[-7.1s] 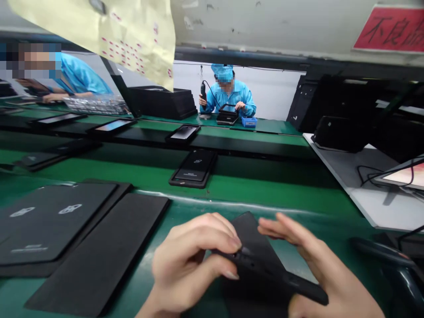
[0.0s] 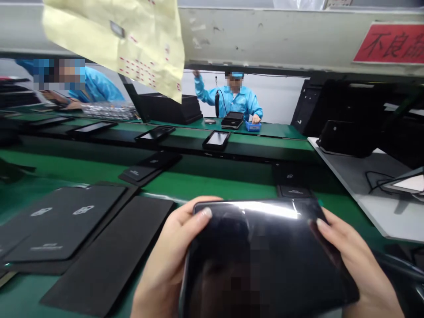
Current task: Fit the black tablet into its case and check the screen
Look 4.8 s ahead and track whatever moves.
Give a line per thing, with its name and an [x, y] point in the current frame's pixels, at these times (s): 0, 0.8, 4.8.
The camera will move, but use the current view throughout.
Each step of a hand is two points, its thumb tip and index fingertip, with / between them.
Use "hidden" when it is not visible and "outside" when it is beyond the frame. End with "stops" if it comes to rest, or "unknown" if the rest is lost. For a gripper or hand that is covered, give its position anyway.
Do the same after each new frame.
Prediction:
black tablet with glossy screen: [265, 261] [294, 256] [262, 275]
black foam tray: hidden [224, 248] [249, 252]
right hand: [316, 222]/[308, 203] [329, 231]/[336, 217] [278, 253]/[275, 252]

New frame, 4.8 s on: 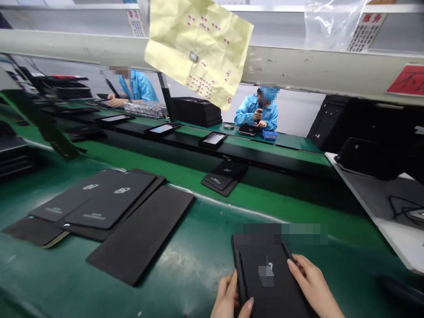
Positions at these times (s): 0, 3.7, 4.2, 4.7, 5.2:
black foam tray: [262, 252] [285, 265] stops
black tablet back with white logo on foam pad: [225, 176] [206, 252] stops
right hand: [290, 259]/[284, 259] outside/[268, 300] [280, 288]/[265, 270] [252, 244]/[247, 242] [282, 234]/[275, 230]

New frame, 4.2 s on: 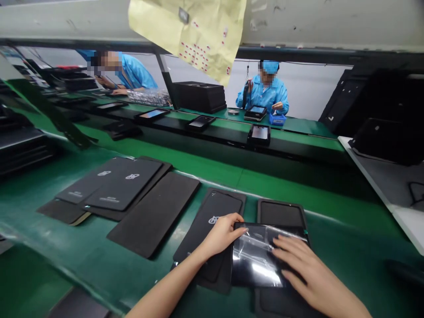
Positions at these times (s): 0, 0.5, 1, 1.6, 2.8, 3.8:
left hand: [245, 230]/[243, 225] [245, 227]/[248, 224] [248, 225]/[252, 225] [249, 225]/[245, 226] [241, 278]/[242, 245] [235, 311]/[239, 234]
right hand: [283, 267]/[269, 251] [256, 227]/[251, 225] [287, 218]/[279, 214] [309, 238]/[306, 231] [268, 231]/[262, 224] [270, 229]/[262, 219]

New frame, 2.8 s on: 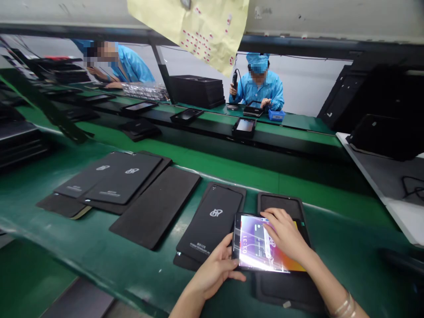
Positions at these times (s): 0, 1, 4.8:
black tablet with glossy screen: [268, 245] [269, 250] [270, 281]
left hand: [243, 266]/[243, 236] [237, 295]/[240, 226] unknown
right hand: [268, 223]/[262, 216] [270, 220]/[262, 211] [382, 312]/[328, 263]

